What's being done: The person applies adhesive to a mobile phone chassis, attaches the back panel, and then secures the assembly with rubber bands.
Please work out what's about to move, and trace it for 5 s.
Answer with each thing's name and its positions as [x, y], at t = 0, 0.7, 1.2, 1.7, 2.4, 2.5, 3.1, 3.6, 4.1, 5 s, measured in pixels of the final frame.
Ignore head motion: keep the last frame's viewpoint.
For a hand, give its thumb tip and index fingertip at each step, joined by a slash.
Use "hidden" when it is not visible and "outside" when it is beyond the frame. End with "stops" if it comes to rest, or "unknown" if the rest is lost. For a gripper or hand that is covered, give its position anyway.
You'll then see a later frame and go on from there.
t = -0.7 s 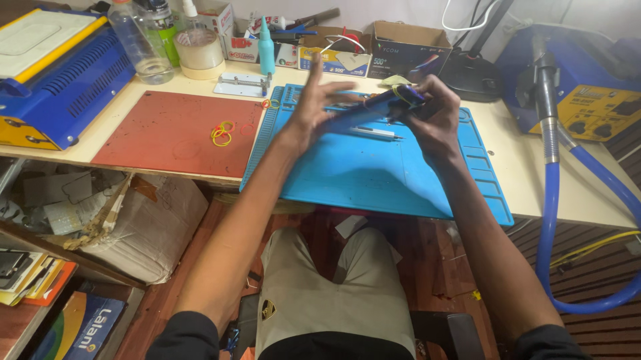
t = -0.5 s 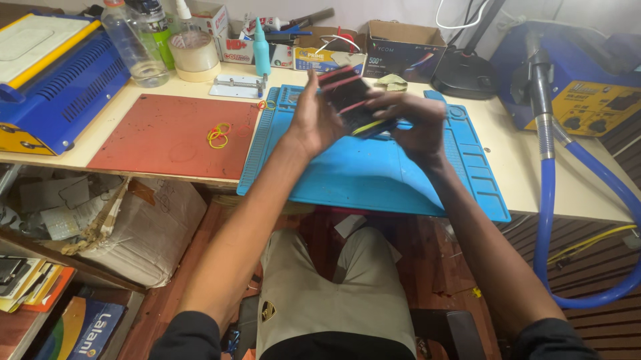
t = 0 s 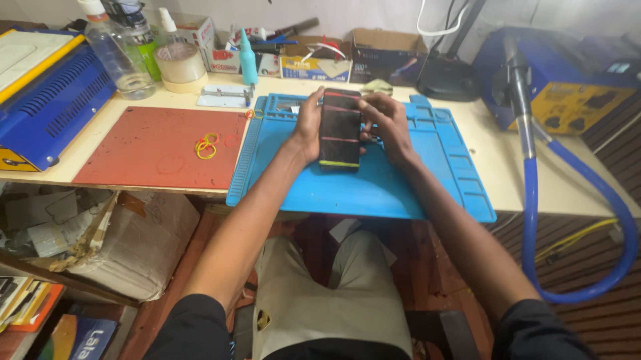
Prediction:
black phone wrapped in rubber bands: [340, 129] [338, 128] [338, 128] [339, 128] [337, 128] [337, 131] [339, 135] [363, 124] [480, 161] [608, 226]
left hand: [321, 78]/[365, 96] [319, 82]/[361, 98] [318, 83]/[360, 99] [319, 81]/[363, 99] [318, 83]/[361, 99] [316, 82]/[361, 101] [342, 98]/[365, 116] [376, 98]/[397, 106] [511, 127]/[531, 145] outside
right hand: [366, 98]/[360, 98] [365, 98]/[357, 103] [364, 100]/[356, 103] [370, 95]/[365, 108] [370, 96]/[365, 110] [374, 95]/[367, 113] [383, 89]/[375, 115] [403, 76]/[391, 104] [554, 108]/[529, 137] outside

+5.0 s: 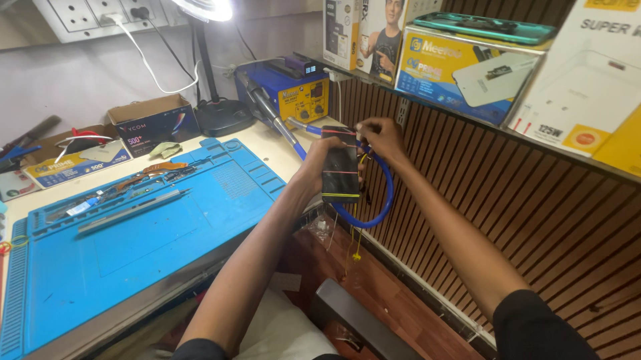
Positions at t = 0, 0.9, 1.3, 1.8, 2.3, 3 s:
black phone wrapped in rubber bands: [340, 165] [309, 158] [267, 162] [111, 223] [98, 229] [123, 219]
left hand: [341, 144]/[353, 144] [306, 123]/[324, 135] [242, 119]/[280, 132] [41, 192]/[96, 190] [13, 213]/[60, 218] [59, 199]/[76, 215]
right hand: [359, 127]/[359, 130] [341, 113]/[347, 99] [288, 94]/[283, 94] [87, 201]/[91, 192] [107, 217]/[95, 204] [120, 206]/[102, 201]

